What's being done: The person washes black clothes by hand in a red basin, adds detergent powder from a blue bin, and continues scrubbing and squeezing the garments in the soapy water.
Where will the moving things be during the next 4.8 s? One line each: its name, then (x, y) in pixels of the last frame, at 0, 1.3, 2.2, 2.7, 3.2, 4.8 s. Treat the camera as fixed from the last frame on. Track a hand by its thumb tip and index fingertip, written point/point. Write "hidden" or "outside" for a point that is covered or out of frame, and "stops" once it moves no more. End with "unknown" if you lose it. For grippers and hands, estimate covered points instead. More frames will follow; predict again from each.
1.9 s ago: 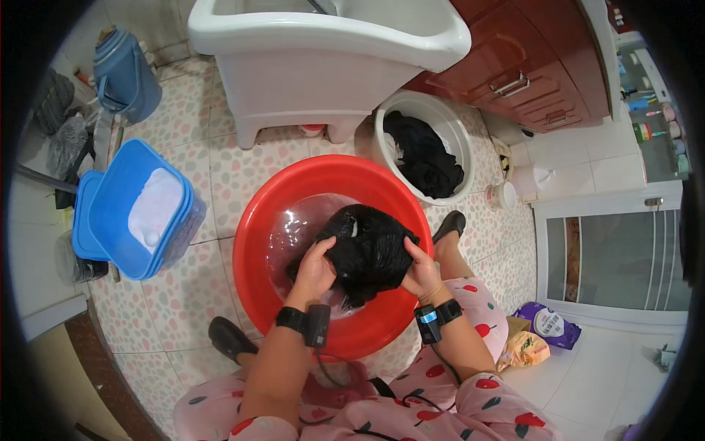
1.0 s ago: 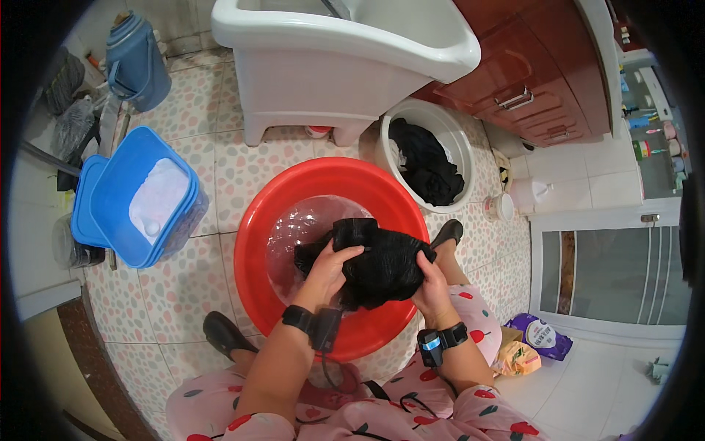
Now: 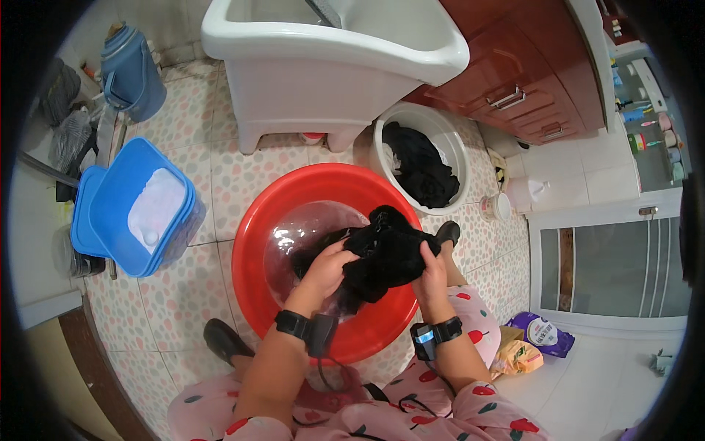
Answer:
wet black garment: (377, 255) (328, 262) (320, 258) (326, 256) stops
left hand: (356, 255)/(366, 241) (328, 255)/(339, 250) (336, 254)/(344, 252) (342, 255)/(351, 253) (353, 253)/(355, 243) (345, 255)/(354, 253)
right hand: (423, 242)/(412, 229) (342, 274)/(345, 262) (347, 255)/(345, 240) (351, 258)/(351, 241) (361, 244)/(363, 231) (356, 248)/(356, 230)

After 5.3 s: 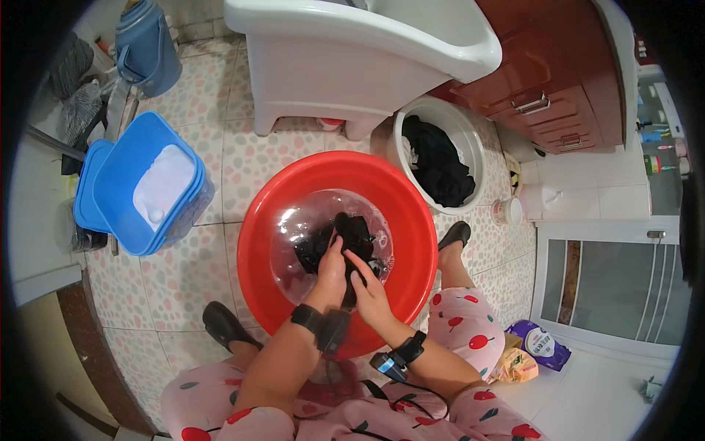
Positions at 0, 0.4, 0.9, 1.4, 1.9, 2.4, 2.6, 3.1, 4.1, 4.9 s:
left hand: (345, 243)/(355, 239) (358, 244)/(370, 244) (375, 246)/(378, 240) (353, 243)/(362, 237) (381, 253)/(382, 240) (358, 248)/(363, 247) (376, 253)/(379, 248) (342, 239)/(346, 227) (355, 239)/(365, 238) (356, 240)/(367, 240)
right hand: (356, 272)/(352, 252) (366, 261)/(366, 245) (387, 226)/(388, 224) (361, 267)/(365, 255) (398, 236)/(401, 227) (360, 268)/(361, 258) (390, 234)/(393, 225) (353, 270)/(354, 254) (361, 251)/(371, 233) (359, 264)/(358, 254)

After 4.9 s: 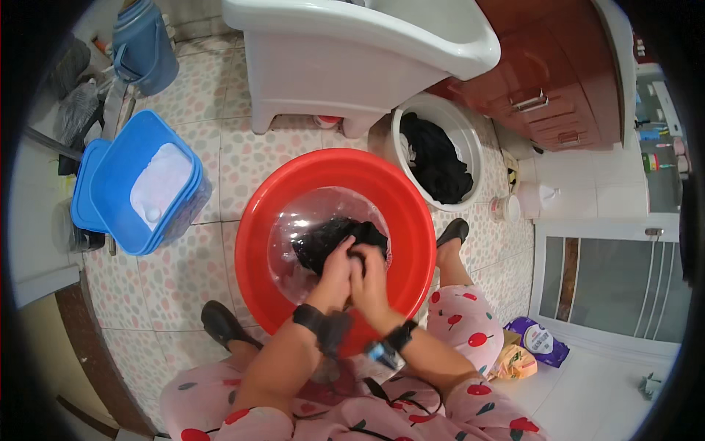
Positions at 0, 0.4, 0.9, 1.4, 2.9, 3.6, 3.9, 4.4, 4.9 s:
wet black garment: (337, 244) (335, 243) (371, 245) (355, 244) (341, 244) (342, 243) (344, 245) (341, 243) (345, 248)
left hand: (354, 237)/(364, 237) (355, 235)/(364, 238) (373, 251)/(373, 231) (358, 228)/(358, 224) (373, 236)/(380, 242) (365, 231)/(381, 239) (374, 252)/(380, 251) (364, 249)/(373, 253) (335, 216)/(351, 220)
right hand: (357, 261)/(356, 251) (364, 246)/(366, 233) (411, 216)/(411, 210) (395, 241)/(391, 232) (386, 236)/(390, 232) (377, 235)/(382, 227) (385, 227)/(390, 227) (377, 237)/(387, 232) (357, 292)/(366, 277)

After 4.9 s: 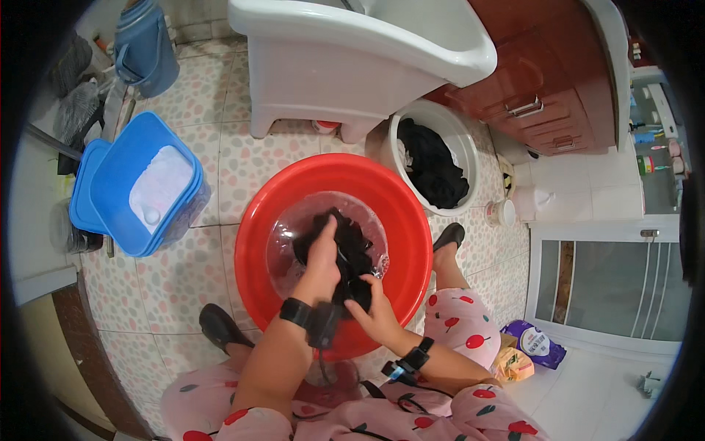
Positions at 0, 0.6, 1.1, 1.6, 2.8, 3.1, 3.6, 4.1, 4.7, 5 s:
wet black garment: (343, 251) (351, 243) (370, 245) (339, 243) (358, 272) (336, 270) (331, 287) (328, 274) (341, 269) (333, 263)
left hand: (333, 220)/(348, 224) (335, 222)/(353, 218) (330, 217)/(321, 204) (350, 231)/(361, 230) (320, 252)/(306, 241) (326, 261)/(326, 241) (313, 275)/(313, 249) (308, 241)/(301, 251) (328, 264)/(331, 259) (310, 244)/(320, 247)
right hand: (355, 295)/(364, 281) (329, 314)/(350, 261) (421, 259)/(421, 241) (373, 244)/(376, 240) (393, 259)/(393, 229) (346, 267)/(351, 235) (336, 271)/(332, 243) (325, 256)/(334, 233) (337, 234)/(342, 237) (337, 231)/(352, 219)

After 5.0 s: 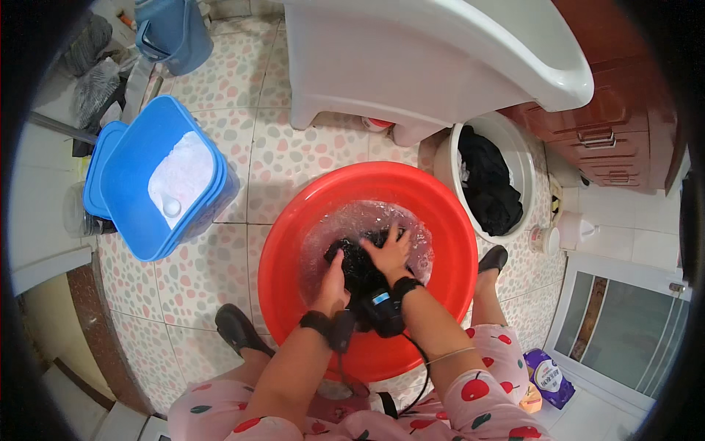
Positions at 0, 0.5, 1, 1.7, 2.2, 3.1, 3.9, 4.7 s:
wet black garment: (363, 276) (361, 284) (369, 281) (365, 271) (368, 282) (366, 279) (372, 260) (389, 265)
left hand: (341, 254)/(352, 257) (336, 261)/(346, 258) (341, 251)/(347, 258) (335, 251)/(340, 254) (345, 255)/(356, 253) (335, 251)/(348, 251) (348, 271)/(345, 263) (314, 236)/(318, 221)
right hand: (372, 240)/(390, 229) (341, 266)/(346, 262) (357, 258)/(361, 233) (374, 230)/(400, 215) (345, 258)/(351, 248) (337, 263)/(344, 248) (391, 291)/(402, 273) (482, 275)/(464, 263)

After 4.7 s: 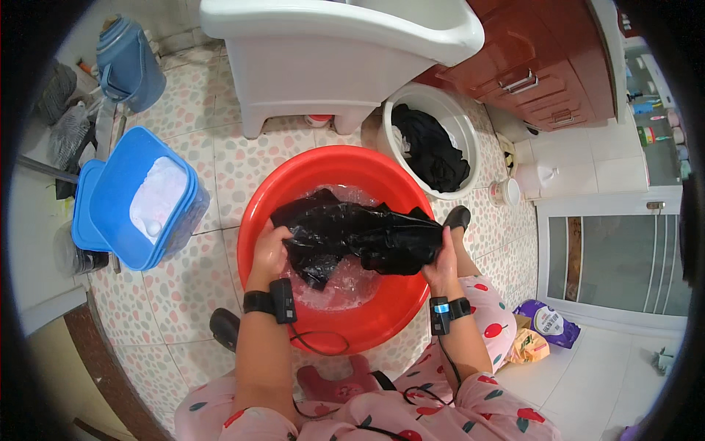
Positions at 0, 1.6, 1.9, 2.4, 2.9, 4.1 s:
wet black garment: (355, 235) (408, 229) (419, 217) (424, 219) (380, 230) (335, 237)
left hand: (284, 223)/(285, 210) (356, 255)/(354, 258) (364, 234)/(358, 238) (360, 231)/(383, 237) (330, 217)/(326, 200) (333, 265)/(330, 261)
right hand: (444, 227)/(424, 221) (500, 243)/(490, 211) (541, 244)/(530, 199) (560, 234)/(546, 194) (465, 228)/(460, 217) (346, 290)/(344, 268)

